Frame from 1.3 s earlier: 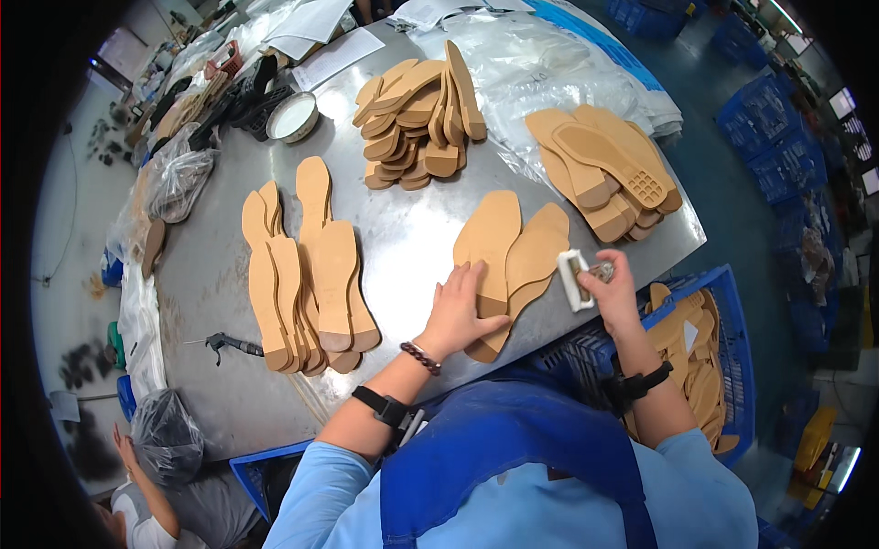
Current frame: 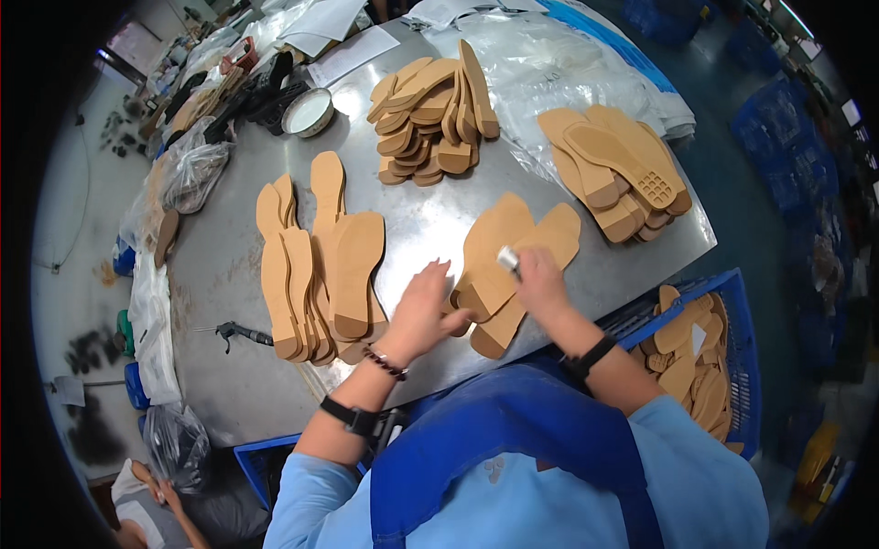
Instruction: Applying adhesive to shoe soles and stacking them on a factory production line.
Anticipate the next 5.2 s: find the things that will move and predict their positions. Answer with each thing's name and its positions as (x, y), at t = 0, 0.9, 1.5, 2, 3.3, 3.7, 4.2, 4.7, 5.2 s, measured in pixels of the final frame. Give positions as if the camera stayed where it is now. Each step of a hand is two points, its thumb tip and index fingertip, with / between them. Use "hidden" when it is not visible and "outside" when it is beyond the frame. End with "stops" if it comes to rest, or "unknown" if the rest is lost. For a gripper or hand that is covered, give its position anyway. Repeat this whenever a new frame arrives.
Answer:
white adhesive hand roller: (510, 261) (570, 241) (540, 243) (553, 226) (520, 194) (571, 217) (525, 206) (503, 208) (489, 222)
tan shoe sole: (490, 257) (439, 248) (372, 250) stops
tan shoe sole: (536, 268) (536, 268) (532, 277) (338, 258) (338, 269) stops
tan shoe sole: hidden (489, 254) (489, 254) (489, 254) (494, 257) (515, 261) (521, 265) (546, 284) (392, 284)
left hand: (465, 314)/(447, 262) (415, 298)/(396, 251) (512, 355)/(526, 290) (349, 327)/(342, 281) (496, 315)/(486, 276) (506, 334)/(506, 290) (524, 328)/(528, 290) (518, 327)/(534, 310) (395, 361)/(382, 302)
right hand: (515, 272)/(520, 257) (564, 245)/(581, 236) (543, 262)/(549, 250) (561, 237)/(566, 227) (532, 198)/(532, 190) (569, 217)/(586, 207) (528, 211)/(540, 190) (514, 223)/(517, 207) (499, 232)/(497, 222)

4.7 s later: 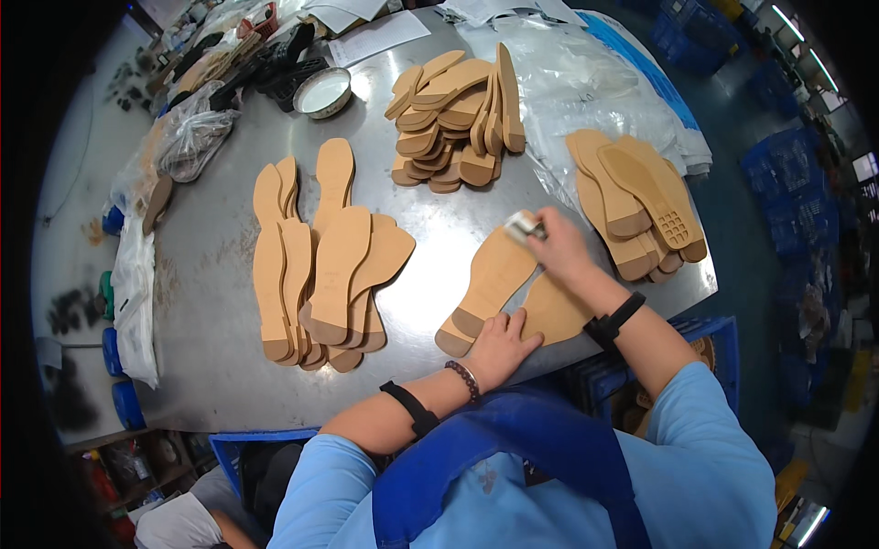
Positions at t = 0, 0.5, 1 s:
white adhesive hand roller: (521, 226) (505, 239) (552, 202)
tan shoe sole: (552, 310) (395, 292) (341, 268)
tan shoe sole: (493, 276) (493, 276) (510, 261)
left hand: (518, 350)/(537, 335) (393, 377)/(386, 315) (496, 316)/(496, 262)
right hand: (530, 243)/(536, 227) (513, 251)/(514, 240) (552, 207)/(566, 193)

